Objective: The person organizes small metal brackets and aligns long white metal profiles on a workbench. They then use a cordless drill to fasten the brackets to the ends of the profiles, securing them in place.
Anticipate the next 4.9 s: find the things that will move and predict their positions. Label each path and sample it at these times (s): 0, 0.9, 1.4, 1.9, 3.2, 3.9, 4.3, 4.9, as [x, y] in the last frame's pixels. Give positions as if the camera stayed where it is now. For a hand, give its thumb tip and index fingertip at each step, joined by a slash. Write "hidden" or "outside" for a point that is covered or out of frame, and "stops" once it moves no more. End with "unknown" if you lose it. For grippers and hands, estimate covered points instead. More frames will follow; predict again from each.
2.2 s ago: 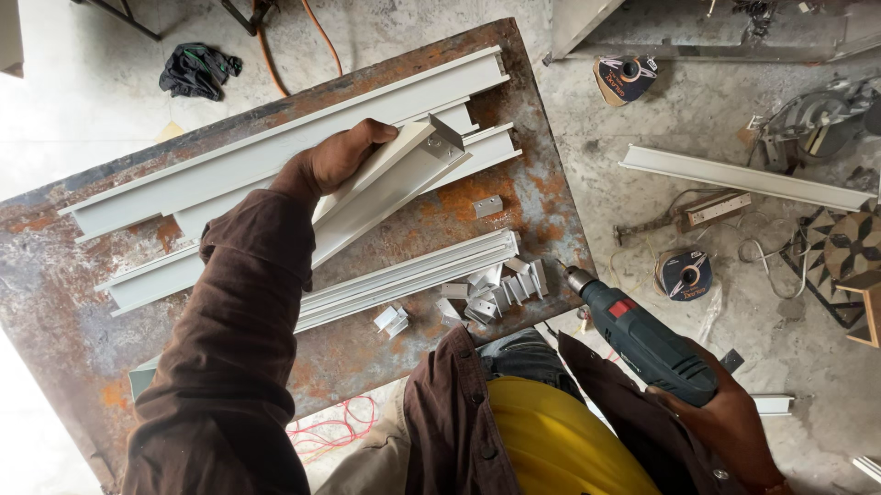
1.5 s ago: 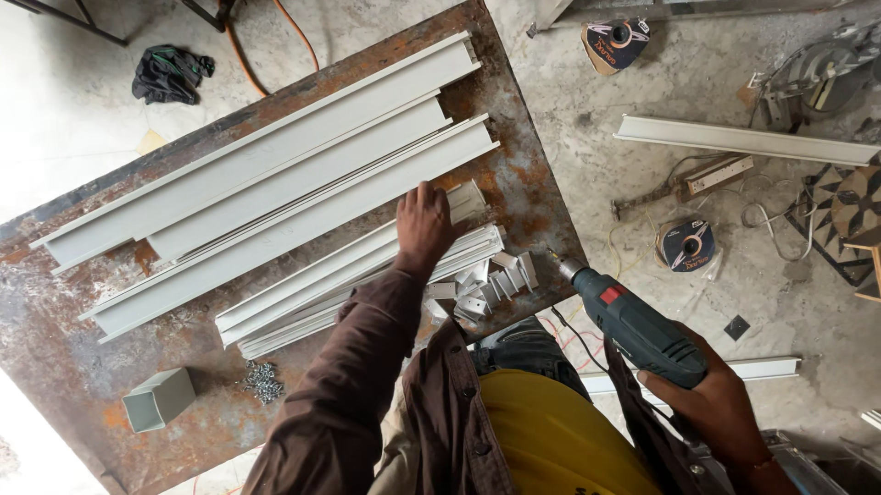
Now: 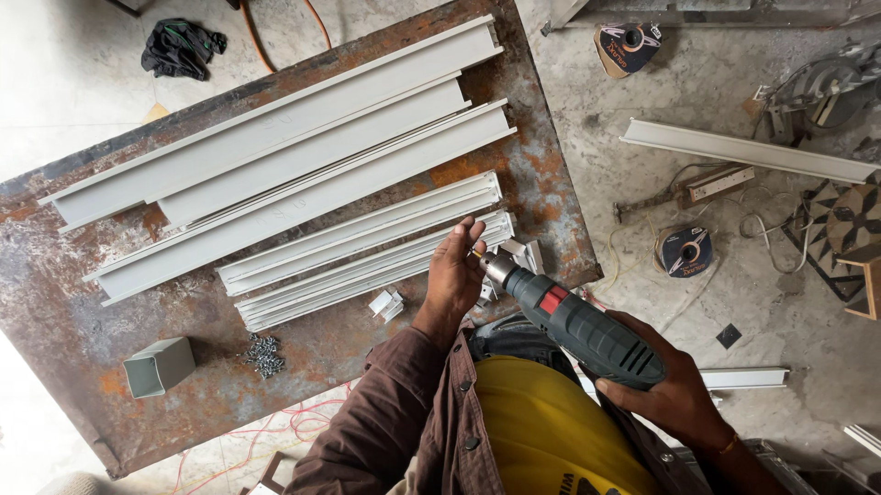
dark teal power drill: [578, 323] [581, 301] [597, 249] [564, 216] [553, 204] [616, 235] [665, 289] [646, 304]
short white metal profile bundle: [361, 234] [361, 234] [361, 234] [361, 234] [361, 234] [361, 234] [356, 231] [309, 224]
left hand: [458, 231]/[469, 222] [456, 213]/[460, 209] [463, 213]/[452, 185] [476, 215]/[453, 194] [479, 226]/[463, 202] [480, 217]/[453, 186] [399, 248]/[383, 205] [286, 234]/[293, 243]
right hand: [603, 385]/[611, 319] [597, 359]/[612, 300] [613, 299]/[633, 236] [581, 262]/[595, 200] [585, 244]/[571, 173] [648, 289]/[640, 218] [683, 330]/[671, 307] [656, 340]/[642, 321]

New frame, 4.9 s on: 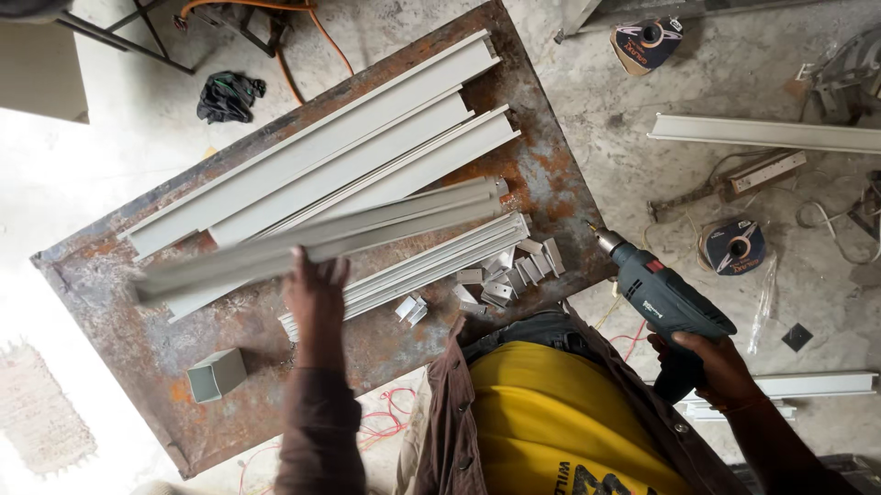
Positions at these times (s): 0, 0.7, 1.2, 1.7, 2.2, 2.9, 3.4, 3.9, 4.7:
dark teal power drill: [665, 298] [679, 307] [670, 313] [667, 318] [673, 288] [645, 238] [609, 214] [595, 214] [598, 214]
short white metal profile bundle: [324, 238] [365, 245] [392, 245] stops
short white metal profile bundle: [405, 276] [405, 276] [405, 280] [410, 237] [384, 280] [391, 276] [400, 275] stops
left hand: [312, 251]/[320, 259] [350, 252]/[360, 250] [412, 284]/[382, 267] [401, 284]/[371, 245] [355, 284]/[354, 279] [372, 287]/[376, 281] [374, 299]/[380, 303] [411, 312]/[402, 303] [405, 327]/[393, 332]
right hand: [677, 334]/[663, 316] [691, 347]/[678, 329] [681, 352]/[666, 335] [678, 354]/[662, 340] [693, 323]/[663, 314] [675, 265]/[638, 251] [642, 230]/[603, 227] [616, 229]/[620, 227] [625, 250]/[662, 226]

